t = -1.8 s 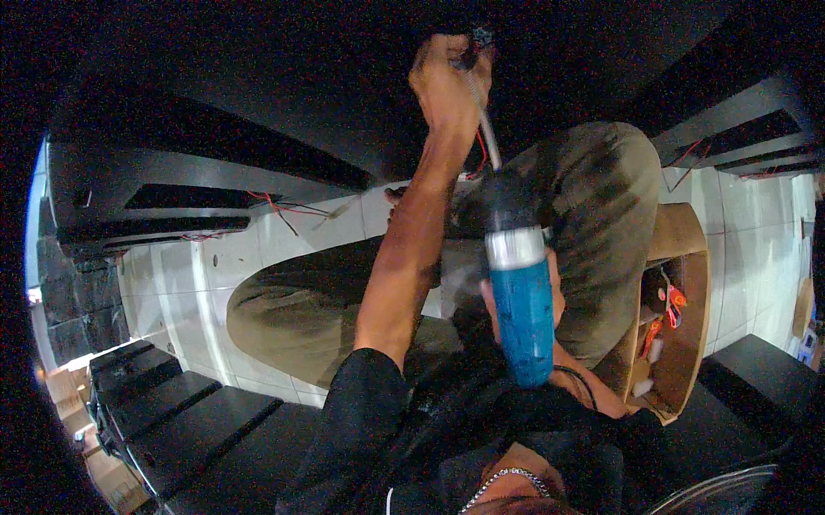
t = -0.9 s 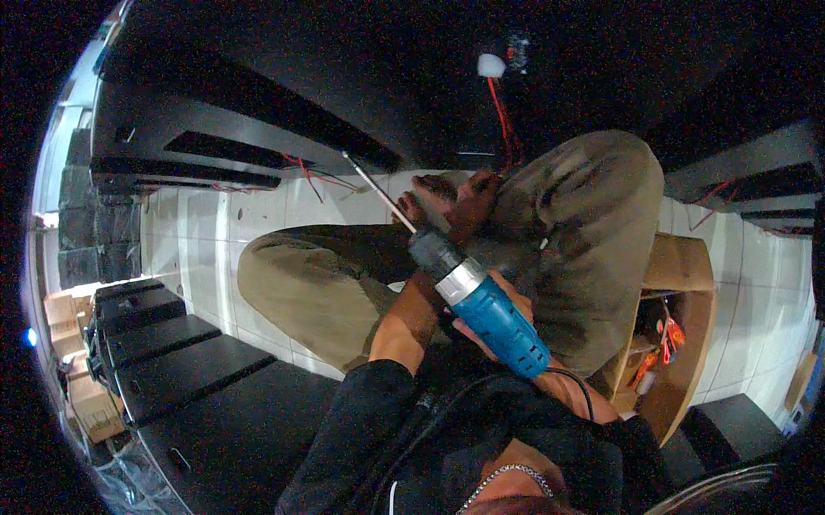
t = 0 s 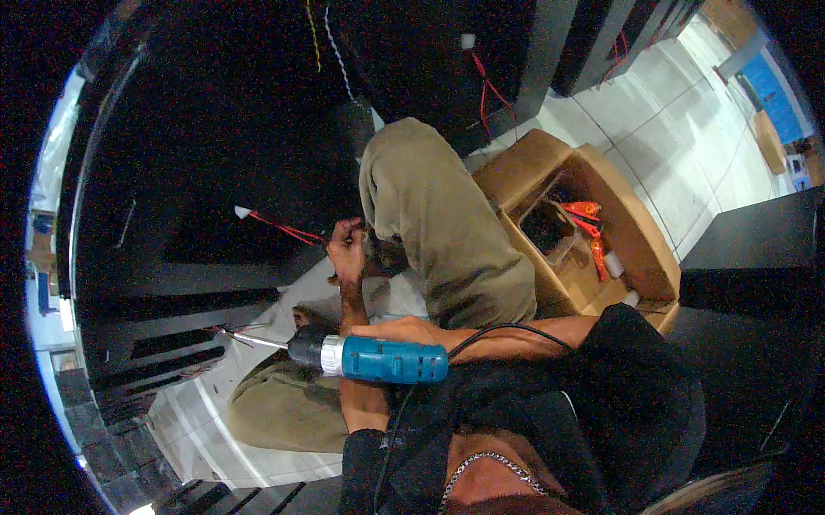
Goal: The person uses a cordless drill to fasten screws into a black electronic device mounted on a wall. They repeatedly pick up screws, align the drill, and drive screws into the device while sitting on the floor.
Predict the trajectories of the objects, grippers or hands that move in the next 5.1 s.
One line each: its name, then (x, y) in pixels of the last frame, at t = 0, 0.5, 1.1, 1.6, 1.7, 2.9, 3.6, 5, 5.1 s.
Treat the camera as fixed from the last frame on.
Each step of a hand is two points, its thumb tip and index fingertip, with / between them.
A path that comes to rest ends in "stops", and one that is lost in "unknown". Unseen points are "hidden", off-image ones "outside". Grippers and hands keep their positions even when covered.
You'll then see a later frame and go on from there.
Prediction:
blue cordless drill: (371, 358) (352, 366) (348, 365) (379, 352) (387, 350) (790, 379) (739, 410) outside (288, 3)
black speaker cabinet: (213, 200) (75, 271) stops
black speaker cabinet: (470, 45) (470, 45) (470, 45) (470, 45) (470, 45) (164, 155) (228, 69) stops
small circuit board with wires: hidden hidden hidden hidden hidden hidden (432, 257) (226, 21) (199, 14)
small black screw: hidden hidden hidden hidden hidden hidden hidden (215, 5) (189, 2)
left hand: (358, 226)/(358, 219) (317, 189)/(312, 180) (214, 169)/(206, 163) unknown
right hand: (380, 356)/(350, 334) (358, 365)/(323, 342) (348, 377)/(328, 353) (342, 396)/(317, 359) (337, 383)/(311, 332) (783, 363)/(800, 324) (732, 401)/(739, 357) (289, 28)/(304, 29) (253, 36)/(271, 36)

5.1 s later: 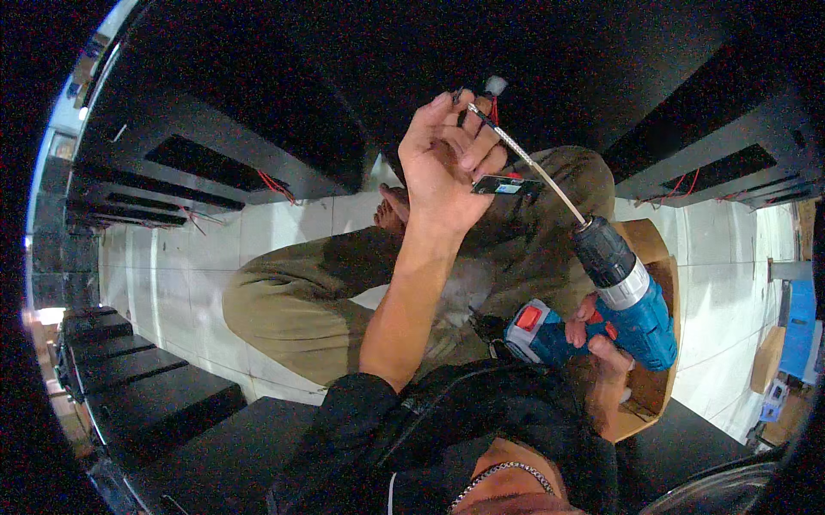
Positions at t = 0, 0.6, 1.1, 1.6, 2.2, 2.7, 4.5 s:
blue cordless drill: (634, 313) outside outside outside (602, 512) (606, 511) (552, 481)
small circuit board with wires: (505, 185) outside outside outside (531, 428) hidden (536, 432)
small black screw: (463, 99) outside outside (453, 454) (593, 440) hidden hidden
left hand: (443, 114)/(469, 111) (390, 509)/outside outside outside (528, 420)/(529, 412) (539, 408)/(554, 407) (532, 415)/(547, 409)
right hand: (594, 353)/(593, 320) outside/(531, 510) outside outside/(536, 508) outside/(575, 502) outside/(576, 502) (533, 493)/(524, 470)

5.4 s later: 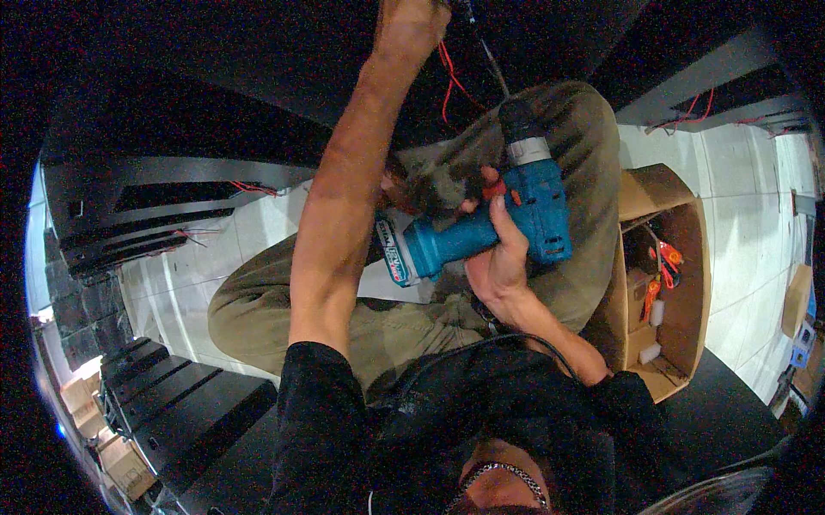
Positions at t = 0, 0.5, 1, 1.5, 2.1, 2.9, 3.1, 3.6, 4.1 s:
blue cordless drill: (536, 193) (537, 194) (528, 201) (527, 197) (527, 192) (525, 208) (513, 215) (542, 217) (556, 263)
left hand: outside outside outside outside outside (637, 259)/(639, 257) (626, 246)/(624, 244) (641, 260)/(645, 246) (428, 55)/(435, 45)
right hand: (501, 193)/(488, 170) (499, 196)/(491, 173) (478, 203)/(485, 186) (481, 199)/(488, 187) (477, 195)/(479, 176) (502, 272)/(500, 238) (504, 299)/(499, 265) (516, 291)/(504, 262) (505, 279)/(506, 251)

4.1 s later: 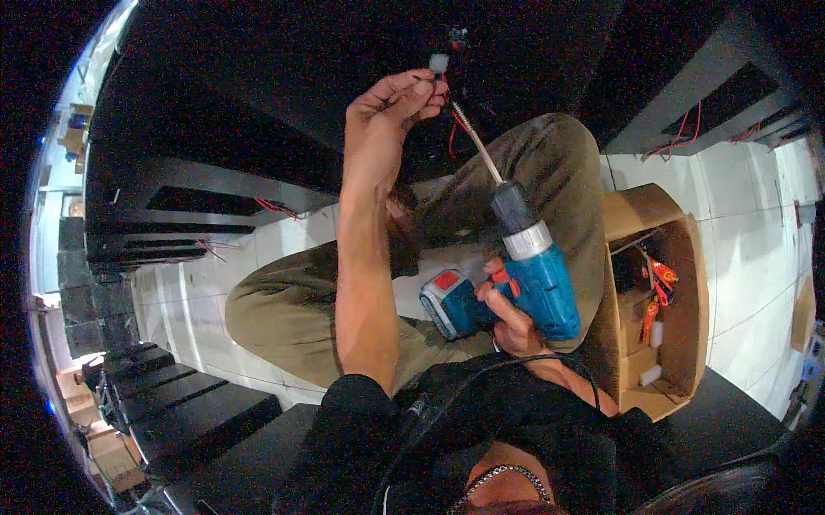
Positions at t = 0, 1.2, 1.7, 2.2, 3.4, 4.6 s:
blue cordless drill: (538, 277) (577, 260) (575, 253) (547, 217) (529, 218) (521, 220)
small black screw: (446, 90) (473, 63) (477, 63) hidden hidden hidden
left hand: (430, 83)/(436, 76) (443, 47)/(447, 45) (452, 46)/(454, 38) (455, 46)/(455, 38) (453, 51)/(453, 40) (446, 84)/(431, 50)
right hand: (488, 289)/(491, 265) (528, 278)/(528, 253) (526, 268)/(528, 244) (496, 229)/(507, 208) (482, 226)/(497, 207) (471, 228)/(514, 195)

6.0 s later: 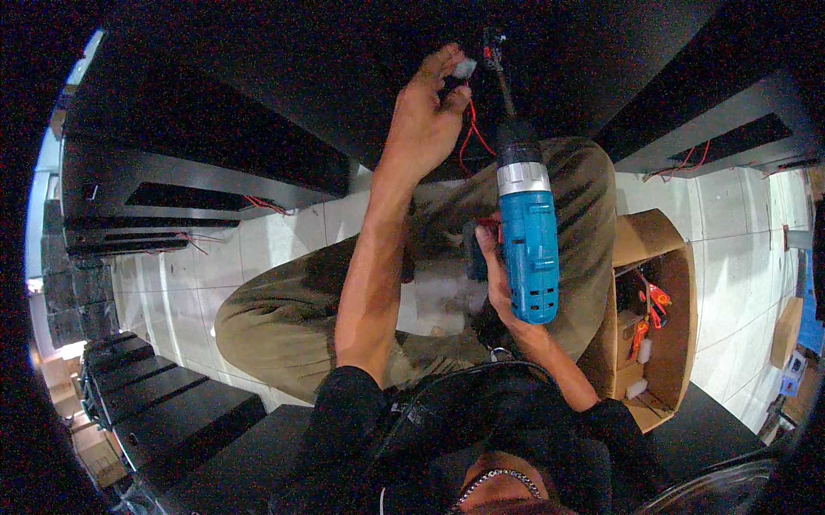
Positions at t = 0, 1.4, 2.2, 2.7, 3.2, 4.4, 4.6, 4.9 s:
blue cordless drill: (527, 229) (528, 233) (480, 313) (481, 338) (495, 363) (676, 294) (696, 291) (697, 278)
black speaker cabinet: (473, 67) (473, 67) (443, 48) (384, 45) (295, 78) stops
black speaker cabinet: (718, 121) (718, 121) (718, 121) (718, 121) (718, 121) (718, 121) outside outside
left hand: (463, 90)/(453, 51) (465, 102)/(466, 75) (448, 113)/(444, 98) (413, 121)/(399, 103) (471, 163)/(467, 158) unknown
right hand: (480, 234)/(512, 210) (480, 240)/(512, 214) (440, 356)/(456, 279) (451, 388)/(445, 325) (461, 410)/(459, 342) (603, 350)/(582, 311) (647, 338)/(629, 295) (661, 324)/(644, 286)

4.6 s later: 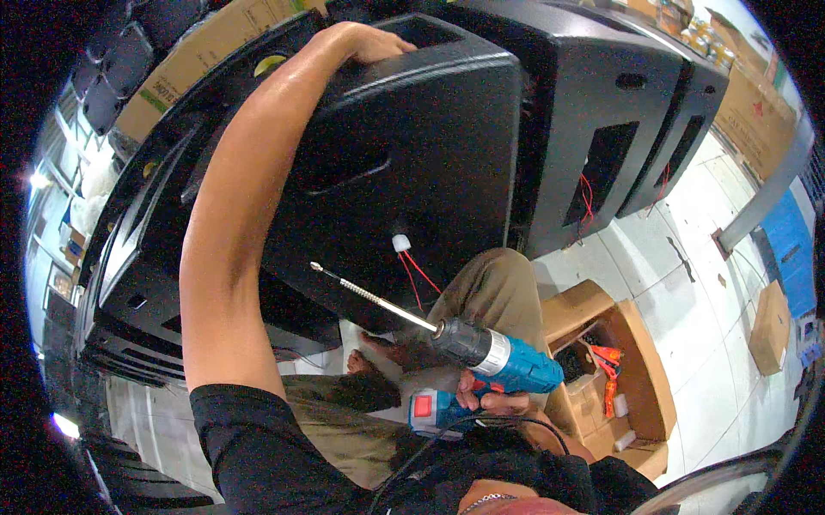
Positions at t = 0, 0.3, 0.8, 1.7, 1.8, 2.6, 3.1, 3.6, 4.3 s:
blue cordless drill: (518, 363) (532, 354) (544, 362) (685, 410) (681, 406) (674, 393) (655, 384) (646, 375) (637, 366)
black speaker cabinet: (393, 206) (403, 205) (411, 198) (432, 182) stops
small circuit board with wires: hidden hidden hidden (524, 364) (518, 362) (562, 315) (486, 236) (455, 233) (459, 250)
small black screw: hidden hidden hidden hidden hidden (594, 329) (533, 243) (504, 240) (494, 256)
right hand: (479, 403)/(461, 381) (499, 393)/(483, 374) (512, 398)/(490, 380) (679, 431)/(687, 383) (674, 426)/(681, 378) (664, 412)/(654, 385) (632, 416)/(614, 374) (621, 404)/(608, 359) (616, 395)/(601, 358)

